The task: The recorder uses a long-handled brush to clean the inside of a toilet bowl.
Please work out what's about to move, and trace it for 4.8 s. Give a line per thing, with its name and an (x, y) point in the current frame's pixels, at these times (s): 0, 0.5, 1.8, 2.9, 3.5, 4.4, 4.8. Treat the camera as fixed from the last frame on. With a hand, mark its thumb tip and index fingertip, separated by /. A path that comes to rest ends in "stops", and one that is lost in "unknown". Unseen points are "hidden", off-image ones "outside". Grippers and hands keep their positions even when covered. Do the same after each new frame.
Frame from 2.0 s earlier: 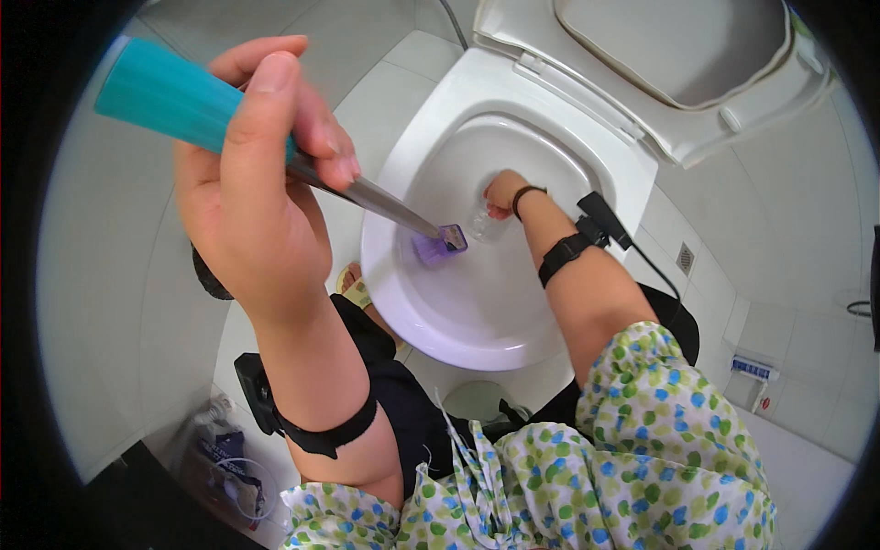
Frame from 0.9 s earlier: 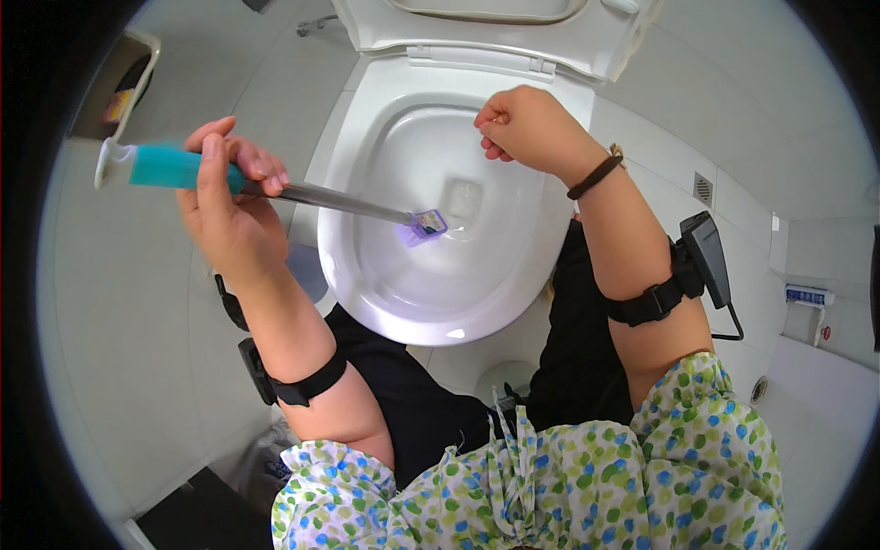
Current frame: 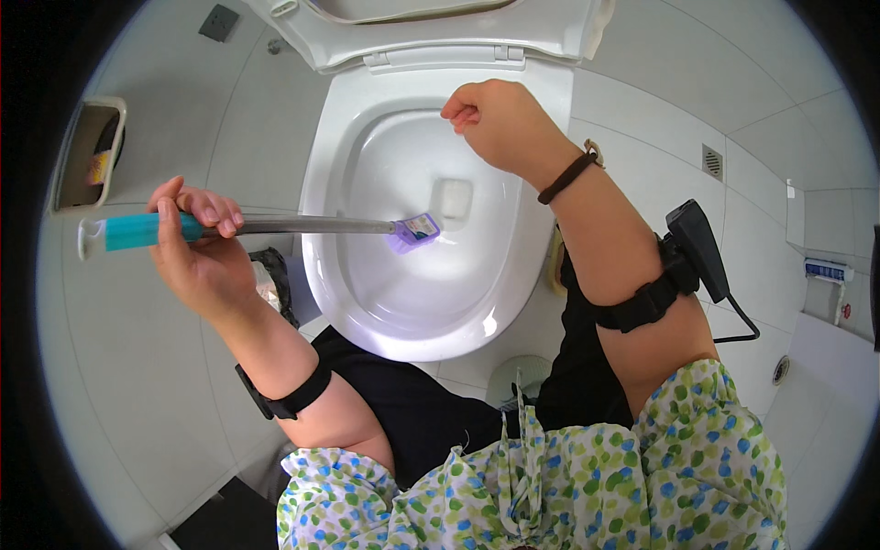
long-handled toilet brush with teal grip and purple head: (272, 224) (270, 224) (270, 216) (258, 218) (252, 224) (253, 282) (246, 296)
left hand: (160, 210)/(180, 174) (167, 205)/(186, 173) (235, 198)/(243, 196) (231, 203)/(242, 202) (233, 202)/(250, 189) (170, 264)/(198, 235) (161, 328)/(197, 297)
right hand: (469, 124)/(453, 118) (456, 116)/(457, 85) outside outside outside (307, 303)/(301, 287) (290, 306)/(283, 294)

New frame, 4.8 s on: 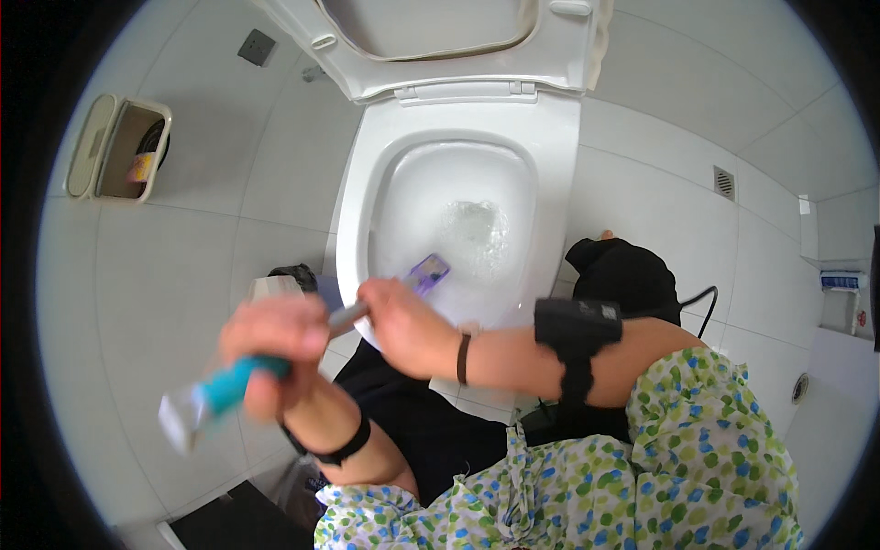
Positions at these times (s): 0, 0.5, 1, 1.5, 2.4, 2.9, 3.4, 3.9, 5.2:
long-handled toilet brush with teal grip and purple head: (341, 319) (322, 297) (362, 289) (270, 341) (247, 346) (250, 332) (256, 322) (263, 311) (323, 339)
left hand: (257, 405)/(304, 350) (308, 489)/(304, 414) (247, 291)/(294, 269) (183, 319)/(211, 289) (177, 300)/(204, 268) (177, 280)/(206, 248) (187, 268)/(215, 238) (182, 259)/(215, 231) (174, 359)/(208, 317)
right hand: (374, 314)/(365, 300) (355, 259)/(348, 248) (424, 289)/(423, 282) (499, 303)/(514, 298) (480, 309)/(509, 294) (546, 199)/(560, 185) (448, 326)/(477, 327) (442, 225)/(475, 224) (369, 350)/(353, 314)

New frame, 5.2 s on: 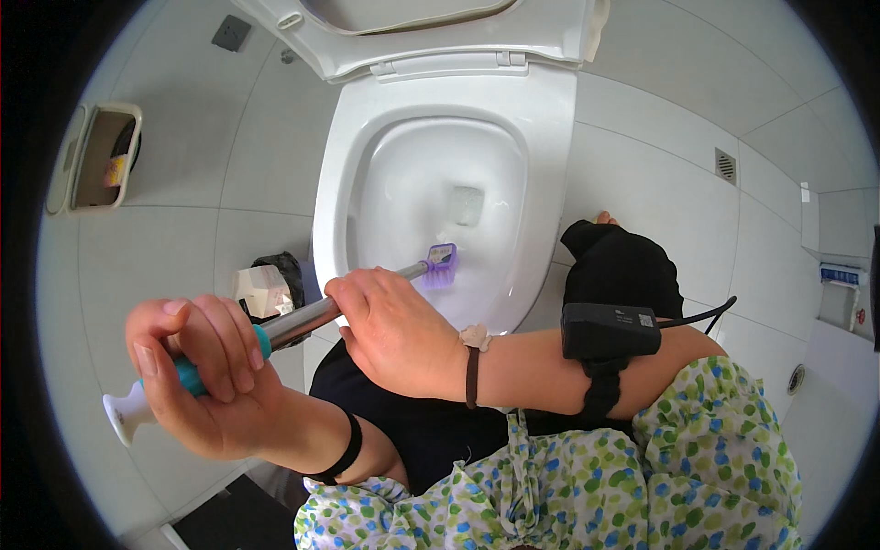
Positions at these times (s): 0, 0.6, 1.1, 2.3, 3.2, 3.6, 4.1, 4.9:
long-handled toilet brush with teal grip and purple head: (305, 319) (308, 307) (307, 313) (373, 243) (369, 230) (320, 359) (335, 245) (336, 288)
left hand: (141, 356)/(174, 302) (153, 328)/(189, 292) (151, 341)/(186, 301) (324, 212)/(354, 211) (321, 182)/(346, 183) (202, 407)/(227, 287) (317, 196)/(333, 188) (311, 379)/(306, 256)
right hand: (355, 328)/(337, 290) (358, 323)/(343, 279) (357, 328)/(339, 287) (377, 264)/(373, 242) (350, 241)/(362, 236) (331, 370)/(339, 353) (340, 254)/(337, 245) (347, 273)/(334, 236)

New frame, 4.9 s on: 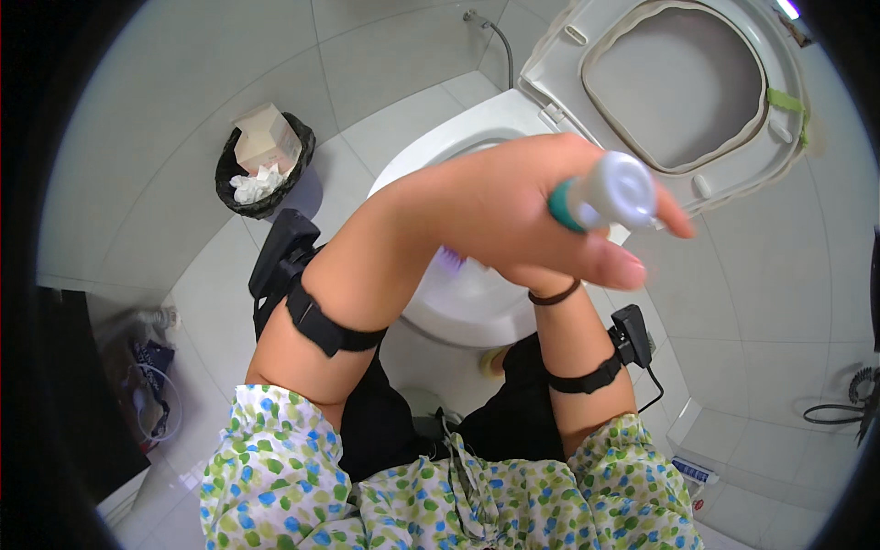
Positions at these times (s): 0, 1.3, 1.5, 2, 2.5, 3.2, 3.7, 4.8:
long-handled toilet brush with teal grip and purple head: (529, 224) (511, 210) (499, 213) (506, 252) (502, 199) (540, 202) (520, 212) (477, 189)
left hand: (631, 277)/(671, 234) (552, 274)/(538, 263) (539, 171)/(533, 196) (581, 292)/(569, 252) (544, 156)/(534, 159) (596, 202)/(581, 204) (553, 299)/(557, 252) (502, 129)/(539, 120)
right hand: (470, 212)/(482, 180) (464, 217)/(469, 214) (463, 206)/(467, 201) (429, 272)/(436, 257) (458, 182)/(460, 189) (489, 175)/(498, 177) (449, 184)/(461, 183) (399, 234)/(452, 178)

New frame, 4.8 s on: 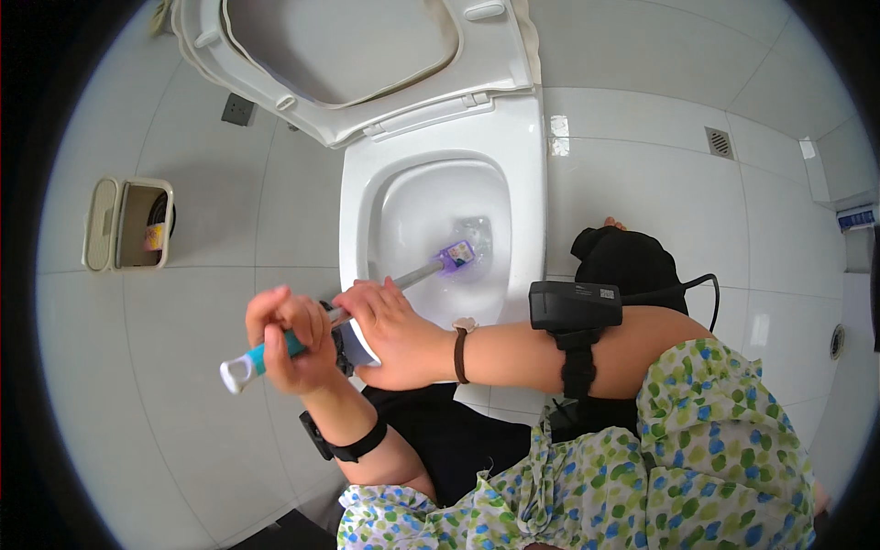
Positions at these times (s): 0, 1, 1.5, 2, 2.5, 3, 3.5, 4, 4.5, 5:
long-handled toilet brush with teal grip and purple head: (344, 313) (361, 430) (375, 278) (330, 328) (330, 341) (302, 312) (287, 381) (349, 297) (393, 270) (361, 283)
left hand: (268, 335)/(276, 287) outside (333, 261)/(345, 246) (303, 510)/(320, 463) (176, 398)/(206, 324) (207, 391)/(219, 363) (196, 425)/(209, 358) (281, 306)/(307, 300) (353, 260)/(367, 259) (299, 278)/(308, 304)
right hand: (367, 359)/(348, 299) (376, 438)/(373, 421) (385, 282)/(384, 275) (326, 280)/(352, 277) (360, 357)/(379, 340) (355, 281)/(375, 262) (335, 363)/(336, 350) (379, 299)/(385, 290) (391, 265)/(395, 250) (386, 277)/(394, 268)

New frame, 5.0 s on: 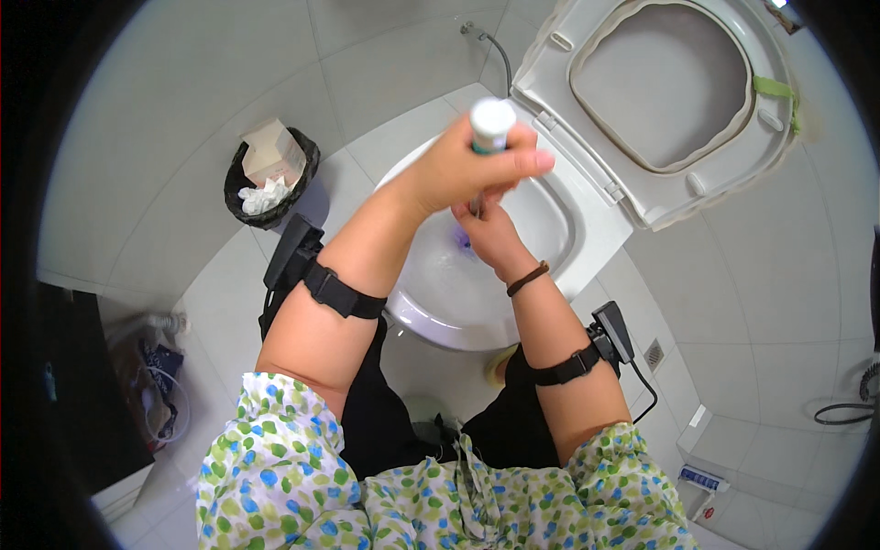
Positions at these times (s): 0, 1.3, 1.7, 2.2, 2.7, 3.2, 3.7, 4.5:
long-handled toilet brush with teal grip and purple head: (477, 195) (537, 215) (521, 195) (500, 207) (443, 212) (472, 192) (478, 200) (448, 247)
left hand: (544, 160)/(508, 174) (612, 221)/(574, 217) (651, 274)/(531, 236) (560, 190)/(551, 187) (490, 129)/(517, 151) (526, 119)/(535, 155) (538, 109)/(549, 145) (527, 140)/(504, 171)
right hand: (455, 204)/(458, 205) (499, 206)/(504, 185) (503, 271)/(503, 262) (482, 229)/(490, 220) (404, 255)/(427, 226) (432, 236)/(457, 213) (427, 246)/(457, 215) (388, 315)/(431, 245)

